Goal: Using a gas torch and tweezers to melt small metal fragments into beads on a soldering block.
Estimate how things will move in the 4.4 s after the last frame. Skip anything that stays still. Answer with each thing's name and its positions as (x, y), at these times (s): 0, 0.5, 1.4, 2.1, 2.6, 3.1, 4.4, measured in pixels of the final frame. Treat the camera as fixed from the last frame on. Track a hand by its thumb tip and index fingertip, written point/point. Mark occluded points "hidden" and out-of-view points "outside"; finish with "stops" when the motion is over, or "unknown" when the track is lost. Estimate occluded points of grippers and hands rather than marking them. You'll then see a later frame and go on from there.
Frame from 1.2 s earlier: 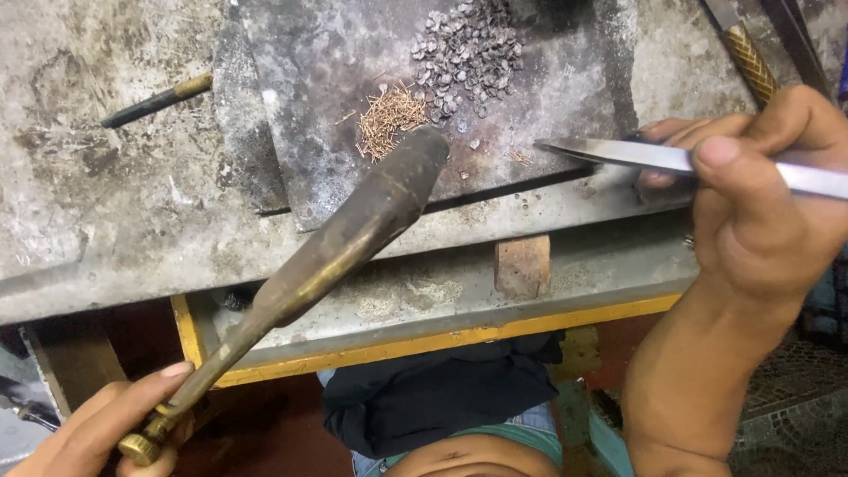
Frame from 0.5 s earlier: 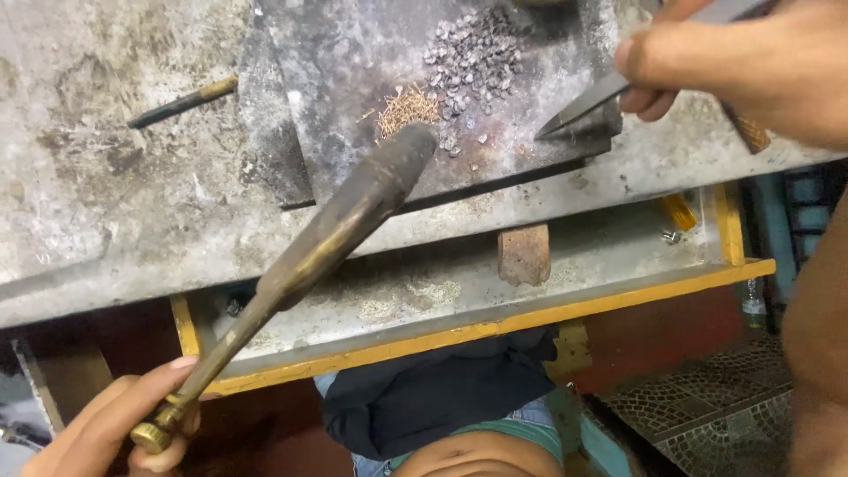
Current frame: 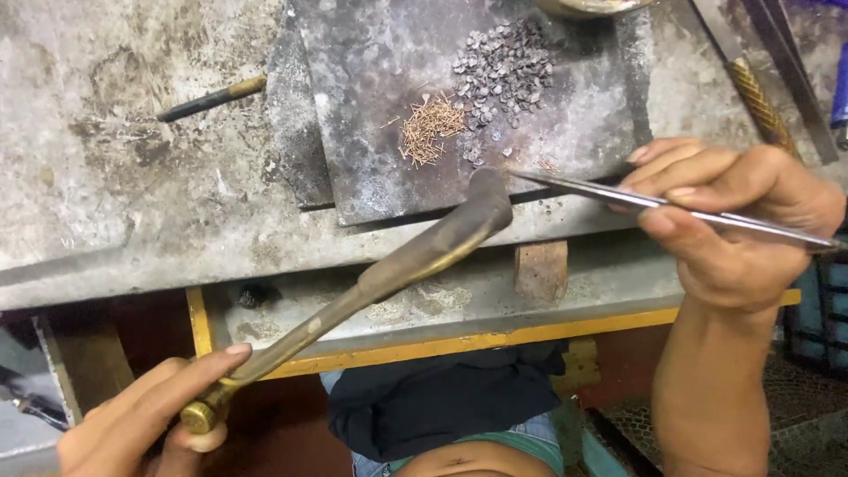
brass gas torch: (364, 291) (387, 293) (379, 299) (387, 299) (388, 299) (388, 299) (379, 313)
steel tweezers: (673, 208) (666, 220) (642, 214) stops
left hand: (190, 394)/(244, 349) (227, 388)/(264, 349) (219, 383)/(260, 348) (224, 378)/(266, 348) (222, 382)/(263, 350) (220, 383)/(267, 349) (215, 394)/(255, 355)
right hand: (646, 211)/(685, 202) (638, 232)/(673, 218) (649, 227)/(672, 215) (662, 224)/(665, 213) (659, 226)/(657, 222) (659, 228)/(666, 215) (659, 229)/(662, 216)

